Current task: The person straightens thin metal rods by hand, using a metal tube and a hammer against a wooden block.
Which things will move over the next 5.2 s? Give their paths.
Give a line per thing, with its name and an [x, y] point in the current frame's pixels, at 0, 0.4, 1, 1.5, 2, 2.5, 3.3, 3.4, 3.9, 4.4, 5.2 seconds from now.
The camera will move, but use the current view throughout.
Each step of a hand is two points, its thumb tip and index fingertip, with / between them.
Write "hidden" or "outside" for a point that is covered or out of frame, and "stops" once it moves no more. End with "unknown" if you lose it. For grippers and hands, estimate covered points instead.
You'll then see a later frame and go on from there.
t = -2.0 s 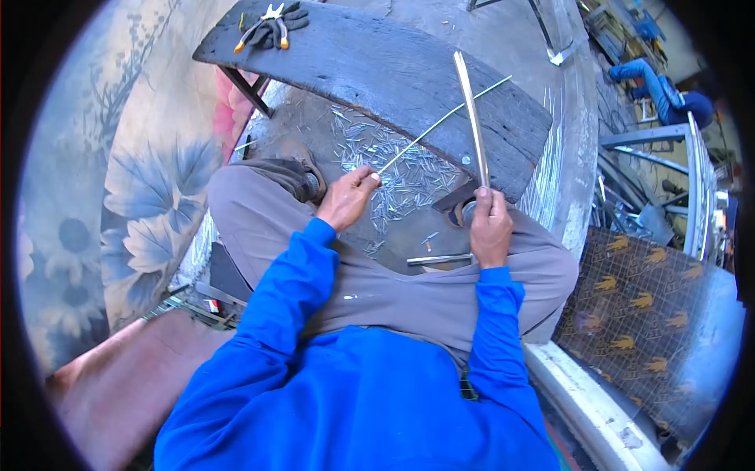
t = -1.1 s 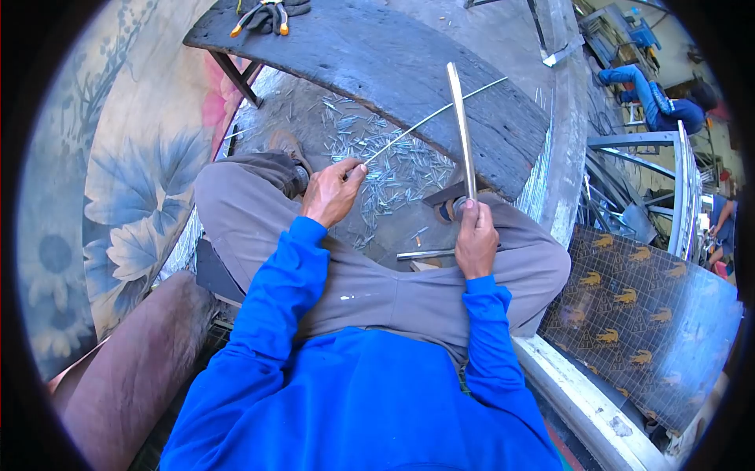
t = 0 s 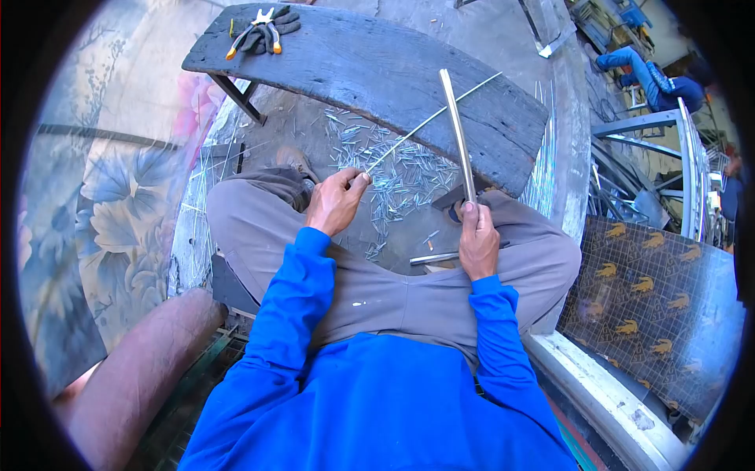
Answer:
thin metal rod: [428, 120] [423, 125] [437, 121] [429, 116] [431, 111] [439, 100] [431, 113] [430, 113] [442, 99] [432, 102] [432, 98]
shiny metal tube: [461, 145] [455, 150] [466, 146] [487, 134] [440, 151] [460, 139] [440, 146] [440, 146] [437, 147] [432, 144] [458, 131]
left hand: [365, 177]/[362, 178] [369, 182]/[366, 180] [389, 185]/[395, 191] [381, 178]/[386, 181] [387, 174]/[392, 180] [401, 157]/[406, 164] [382, 181]/[386, 183] [378, 183]/[385, 185] [397, 173]/[401, 182] [390, 169]/[397, 176] [384, 166]/[373, 177]
right hand: [470, 205]/[467, 213] [469, 205]/[467, 216] [478, 202]/[473, 211] [481, 215]/[478, 210] [457, 208]/[460, 219] [468, 213]/[465, 213] [453, 203]/[458, 215] [453, 203]/[458, 215] [455, 205]/[458, 213] [447, 201]/[452, 212] [459, 210]/[457, 214]

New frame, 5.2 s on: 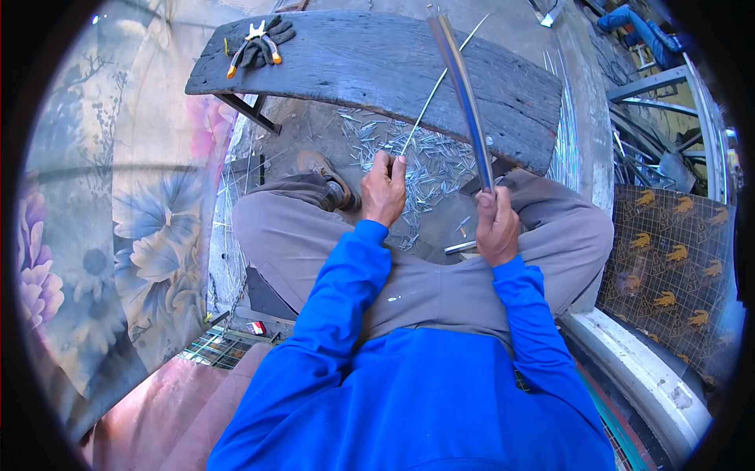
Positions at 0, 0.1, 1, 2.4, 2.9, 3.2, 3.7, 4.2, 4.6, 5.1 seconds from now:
thin metal rod: [439, 82] [439, 84] [431, 107] [432, 111] [429, 115] [429, 121] [429, 121] [438, 106] [430, 113] [425, 109]
shiny metal tube: [471, 112] [446, 137] [459, 126] [477, 116] [457, 134] [487, 116] [462, 133] [463, 133] [462, 133] [468, 127]
left hand: [402, 158]/[393, 170] [405, 159]/[394, 171] [387, 191]/[375, 199] [387, 186]/[390, 196] [383, 196]/[378, 200] [377, 203]/[372, 205] [373, 202]/[366, 201] [388, 173]/[398, 183] [384, 190]/[390, 191] [374, 170]/[375, 189]

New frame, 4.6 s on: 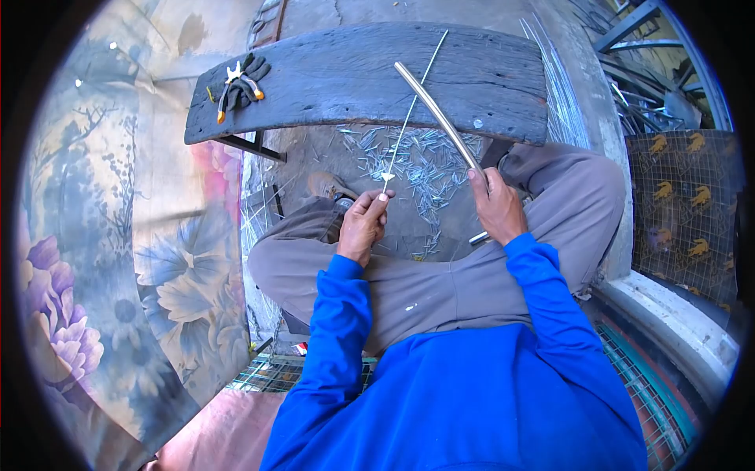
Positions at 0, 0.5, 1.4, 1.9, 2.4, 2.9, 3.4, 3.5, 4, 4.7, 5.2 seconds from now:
thin metal rod: [410, 111] [405, 108] [405, 117] [406, 115] [386, 125] [390, 133] stops
shiny metal tube: [446, 122] [451, 115] [442, 120] [447, 111] [475, 85] [450, 106] [483, 88] [449, 105] [456, 99] [500, 78] [464, 87]
left hand: [383, 196]/[391, 196] [371, 179]/[377, 197] [370, 192]/[360, 218] [370, 192]/[361, 215] [339, 201]/[333, 218] [349, 212]/[336, 237] [339, 220]/[330, 243] [342, 219]/[331, 244] stops
right hand: [473, 174]/[482, 184] [474, 165]/[484, 181] [468, 170]/[479, 180] [469, 164]/[481, 177] [485, 140]/[487, 157] [472, 159]/[480, 172] [487, 147]/[488, 157] [472, 158]/[479, 174] [480, 154]/[487, 169] [502, 128]/[502, 139] [483, 150]/[490, 161]

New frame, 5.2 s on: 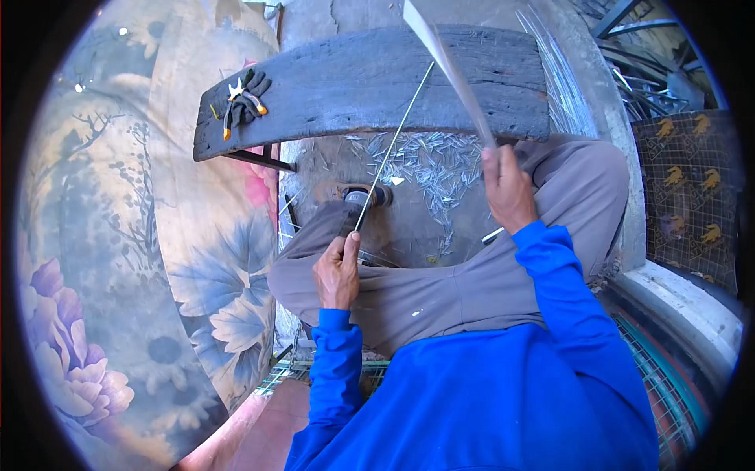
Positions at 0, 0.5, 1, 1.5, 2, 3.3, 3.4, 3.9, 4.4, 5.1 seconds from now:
thin metal rod: [392, 145] [393, 148] [396, 148] [396, 147] [398, 151] [381, 189] [400, 191] [400, 174] [416, 181] [419, 183]
shiny metal tube: [462, 89] [444, 111] [441, 109] [430, 122] [450, 98] [460, 110] [459, 114] [457, 111] [460, 123] [417, 149]
left hand: [354, 234]/[347, 258] [359, 236]/[353, 256] [364, 236]/[358, 260] [364, 236]/[359, 260] [367, 237]/[364, 261] [382, 233]/[398, 229] [401, 222]/[420, 215] [377, 183]/[412, 164] [427, 218]/[443, 213] [368, 177]/[366, 161]
right hand: [486, 153]/[494, 163] [477, 167]/[489, 180] [473, 169]/[482, 177] [467, 177]/[482, 188] [472, 159]/[483, 170] [478, 160]/[472, 186] [477, 161]/[471, 188] [475, 161]/[470, 185] [465, 166]/[466, 187] [450, 217]/[448, 212]

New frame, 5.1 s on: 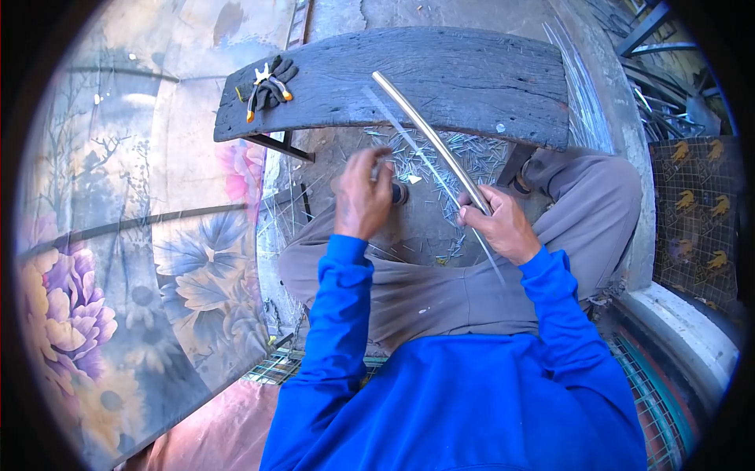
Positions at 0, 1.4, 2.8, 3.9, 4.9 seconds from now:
thin metal rod: [436, 177] [439, 119] [421, 106] [423, 106] [427, 109]
shiny metal tube: [438, 144] [453, 131] [460, 115] [457, 130] [541, 102]
left hand: [387, 166]/[386, 150] [417, 203]/[424, 212] [400, 188]/[403, 192] [402, 188]/[406, 194] [404, 192]/[409, 198]
right hand: [465, 212]/[463, 208] [492, 178]/[499, 180] [490, 164]/[498, 171] [484, 183]/[496, 189] [542, 142]/[551, 136]

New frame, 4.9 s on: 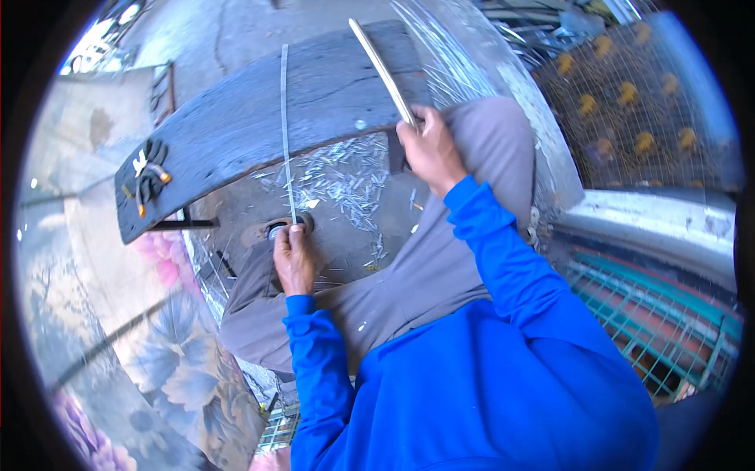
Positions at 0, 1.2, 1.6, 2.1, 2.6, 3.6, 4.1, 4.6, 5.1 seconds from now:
thin metal rod: [285, 139] [285, 122] [277, 123] [291, 132] [289, 138] [291, 147] stops
shiny metal tube: [389, 82] [484, 179] hidden hidden hidden hidden hidden hidden hidden
steel hammer: [433, 212] [433, 212] [438, 186] [448, 128] [461, 20] [339, 99] [333, 89] [330, 92] [325, 94]
left hand: [295, 227]/[303, 230] [303, 224]/[307, 228] [304, 224]/[311, 231] [310, 224]/[322, 230] [314, 225]/[327, 231] [314, 226]/[330, 231] [317, 228]/[329, 233] stops
right hand: [402, 121]/[412, 110] [481, 192]/[483, 197] [411, 109]/[415, 114] [453, 146]/[461, 152] [428, 5]/[424, 21] [293, 103]/[312, 116] [288, 83]/[304, 104] [284, 88]/[303, 107] [288, 96]/[313, 115]

